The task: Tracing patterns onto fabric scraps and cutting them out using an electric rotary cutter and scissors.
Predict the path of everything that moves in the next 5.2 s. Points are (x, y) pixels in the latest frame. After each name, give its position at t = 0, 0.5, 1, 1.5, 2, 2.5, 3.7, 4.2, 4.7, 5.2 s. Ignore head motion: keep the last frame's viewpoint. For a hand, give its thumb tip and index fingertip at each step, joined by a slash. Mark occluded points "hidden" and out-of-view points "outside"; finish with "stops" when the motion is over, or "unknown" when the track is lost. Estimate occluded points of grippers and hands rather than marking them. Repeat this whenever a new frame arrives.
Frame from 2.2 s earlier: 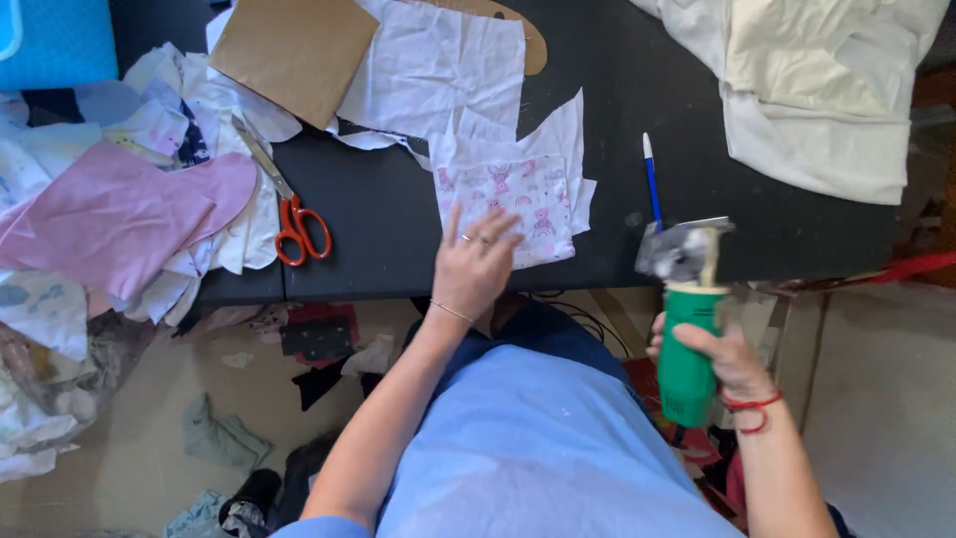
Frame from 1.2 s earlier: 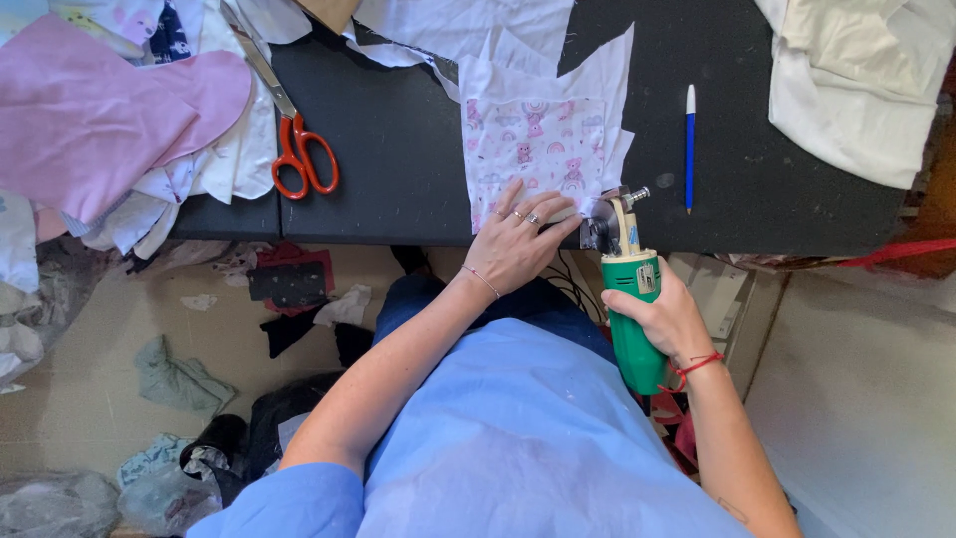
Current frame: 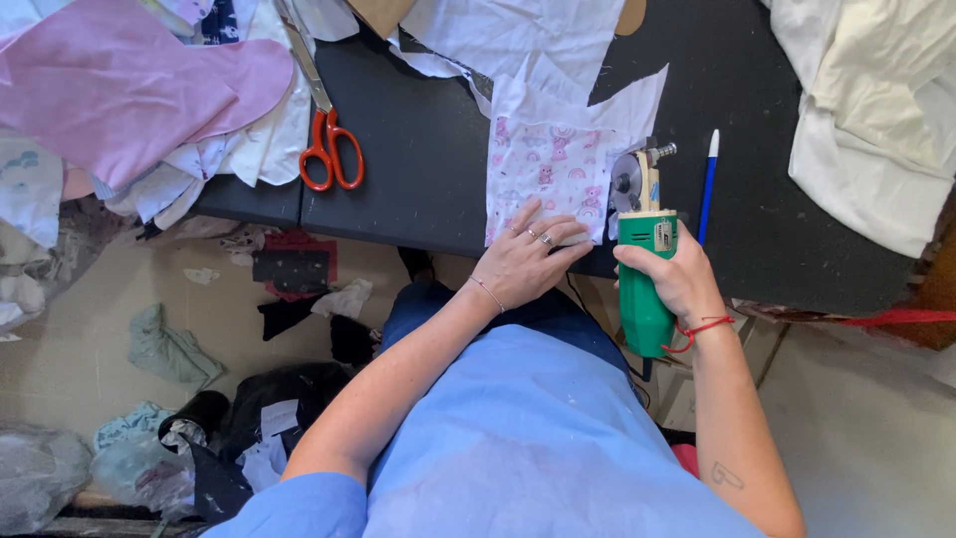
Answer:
green electric rotary cutter: (647, 251) (660, 215) (705, 154) (688, 137) (652, 128) (611, 118) (730, 247) (750, 228) (762, 186) (763, 208)
pink bear-print fabric square: (550, 176) (551, 174) (551, 178) (548, 177) (548, 180) (547, 183) (92, 70) stops
white fabric offcut with pink print: (627, 108) (627, 108) (627, 108) (627, 108) (627, 108) (627, 108) (627, 108) (627, 108) (622, 126) (567, 153)
left hand: (572, 255)/(591, 244) (574, 259)/(589, 249) (566, 264)/(582, 246) (565, 265)/(581, 248) (564, 265)/(581, 249) (559, 266)/(579, 251) (23, 115)/outside (500, 187)/(500, 189) (546, 156)/(538, 152) (514, 145)/(504, 137)
right hand: (595, 259)/(629, 244) (599, 229)/(632, 213) (718, 193)/(699, 154) (701, 178)/(677, 139) (665, 171)/(640, 128) (619, 173)/(598, 116) (695, 269)/(728, 246) (717, 245)/(775, 239) (750, 194)/(819, 168) (602, 160)/(612, 155)

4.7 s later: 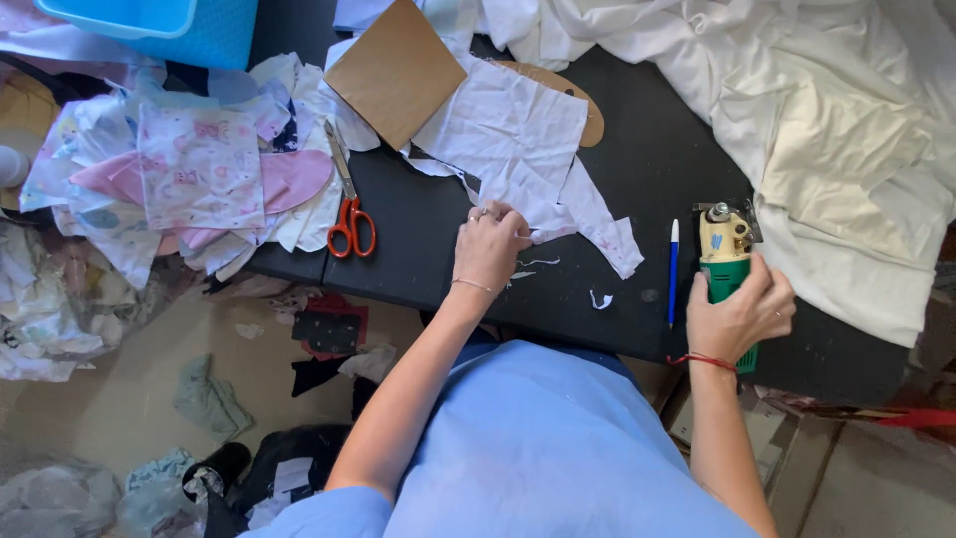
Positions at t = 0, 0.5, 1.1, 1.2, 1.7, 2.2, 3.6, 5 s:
green electric rotary cutter: (726, 272) (730, 292) stops
white fabric offcut with pink print: (590, 217) (545, 237) (268, 271) (224, 286) outside hidden hidden hidden
white fabric scrap with navy print: (508, 131) (508, 131) (508, 131) (508, 131) (508, 131) (514, 132) (546, 183) (537, 213)
left hand: (525, 238)/(517, 234) (500, 229)/(489, 222) (275, 279)/(289, 280) (220, 294)/(227, 295) outside (325, 191)/(317, 166) (492, 225)/(474, 222) (498, 187)/(492, 181)
right hand: (704, 277)/(754, 256) (574, 243)/(582, 240) (259, 297)/(251, 293) (263, 270)/(254, 265) (313, 252)/(308, 233) (518, 183)/(532, 172) (524, 196)/(546, 158) (576, 180)/(592, 173)

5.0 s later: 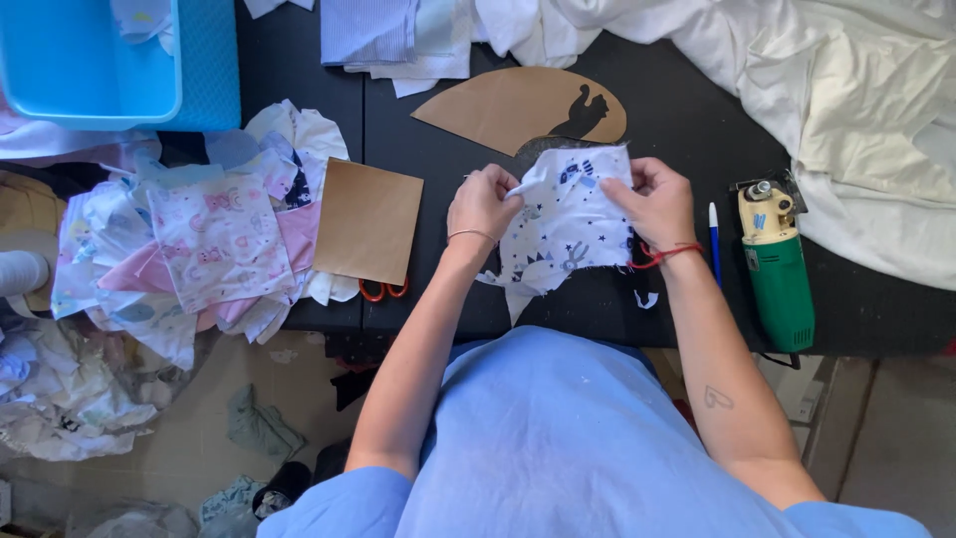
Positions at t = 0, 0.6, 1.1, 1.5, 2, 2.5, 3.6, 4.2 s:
white fabric scrap with navy print: (565, 217) (522, 212) (520, 218) (523, 218) (523, 217) (237, 375) hidden hidden
left hand: (520, 199)/(513, 194) (412, 237)/(430, 251) (350, 243)/(293, 205) (479, 253)/(453, 236) (472, 269)/(463, 241) (206, 433)/(198, 388) (328, 519)/(326, 513) (329, 409)/(331, 399)
right hand: (603, 179)/(618, 167) (587, 281)/(574, 287) (573, 250)/(583, 230) (576, 248)/(595, 217) (578, 243)/(589, 231) (368, 354)/(346, 333) (218, 467)/(215, 461) (367, 364)/(373, 364)

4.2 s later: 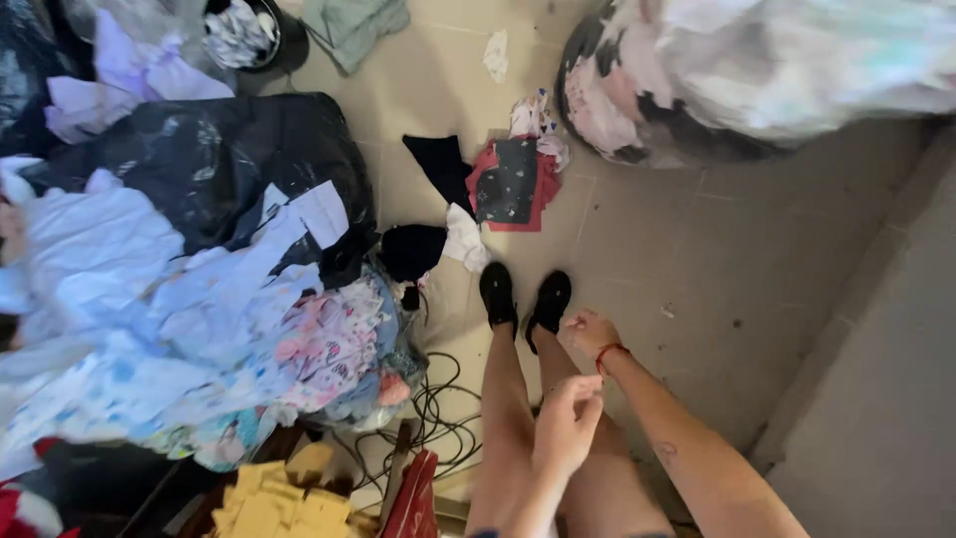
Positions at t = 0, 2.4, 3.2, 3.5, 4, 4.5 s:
heart-print fabric: hidden (533, 137) outside outside outside outside
left hand: (601, 397)/(602, 380) (564, 372)/(569, 371) outside outside outside outside
right hand: (575, 333)/(567, 332) (539, 185)/(540, 186) outside outside outside outside

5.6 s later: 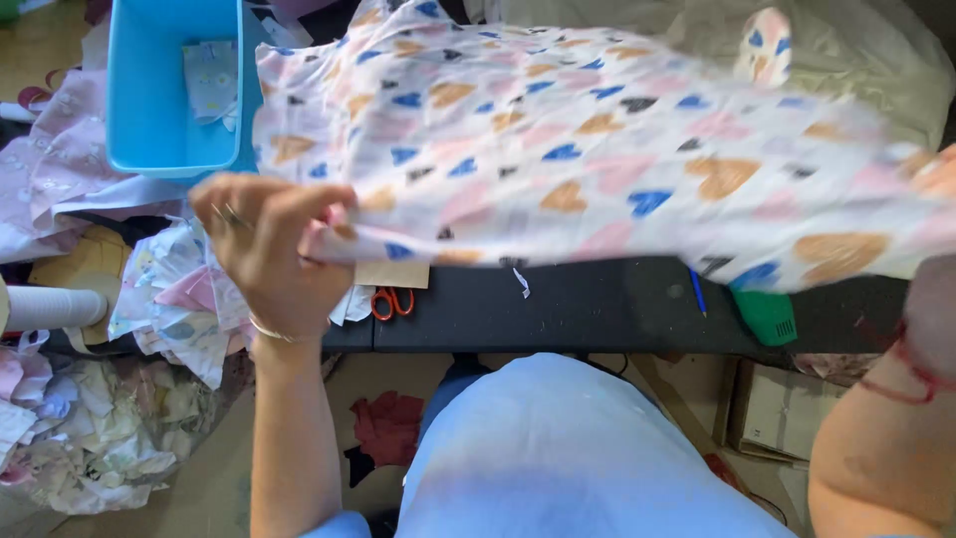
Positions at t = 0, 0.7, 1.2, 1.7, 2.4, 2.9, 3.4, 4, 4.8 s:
square cardboard template: (393, 275) (393, 275) (393, 275) (393, 275) (393, 275) (375, 302) (264, 236) (321, 194) (321, 194)
curved cardboard template with black mark: (484, 158) (484, 158) (484, 158) (484, 158) (484, 158) (484, 158) (484, 158) (478, 164) (484, 241)
heart-print fabric: (575, 149) (529, 232) (523, 255) (518, 229) (505, 222) (500, 218) (494, 216) (490, 219) (500, 204)
left hand: (334, 194)/(341, 197) (420, 325)/(435, 329) (414, 356)/(426, 354) (395, 276)/(398, 275) (391, 256)/(377, 237) (367, 312)/(335, 308) (258, 262)/(233, 263) (475, 276)/(487, 261) (359, 256)/(374, 242)

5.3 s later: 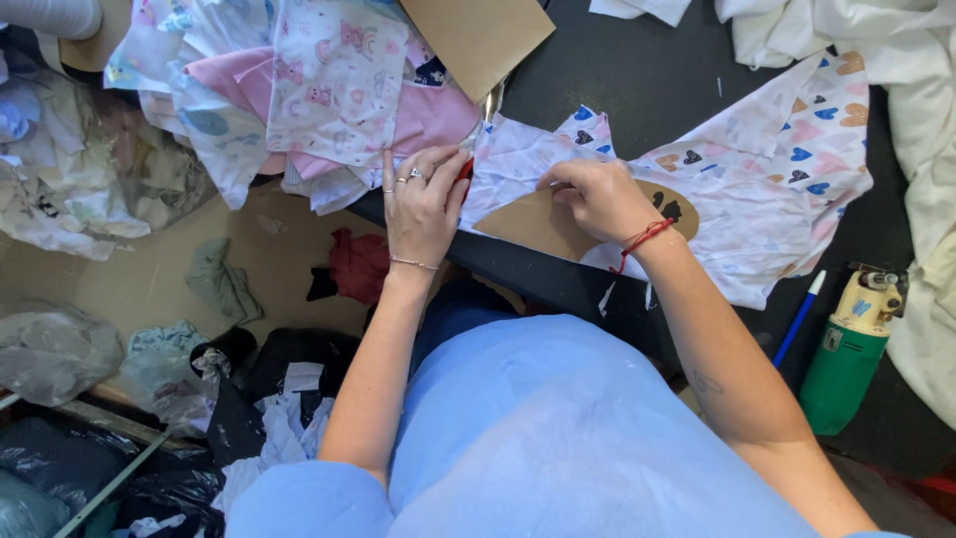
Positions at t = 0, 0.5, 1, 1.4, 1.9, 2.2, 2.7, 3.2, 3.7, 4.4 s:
curved cardboard template with black mark: (575, 221) (590, 217) (584, 208) (597, 211) (591, 216) (591, 201) (571, 221) (591, 208) (593, 206) (607, 203)
heart-print fabric: (695, 194) (713, 206) stops
blue pen with white cap: (799, 318) (799, 318) (799, 318) (799, 318) (860, 348) (565, 226) (606, 195) (745, 230) (754, 287) (630, 314)
left hand: (465, 176)/(466, 155) (491, 177)/(505, 173) (549, 236)/(574, 217) (538, 238)/(572, 221) (543, 240)/(571, 233) (550, 245)/(559, 233) (549, 243)/(570, 228) (598, 227)/(617, 227) (630, 224)/(658, 231) (628, 221)/(659, 223)
right hand: (553, 192)/(546, 185) (550, 190)/(538, 190) (584, 230)/(591, 192) (800, 320)/(819, 308) (796, 318)/(802, 320) (535, 226)/(532, 215) (574, 191)/(576, 183) (704, 212)/(708, 205) (714, 259)/(722, 253) (598, 298)/(600, 294)

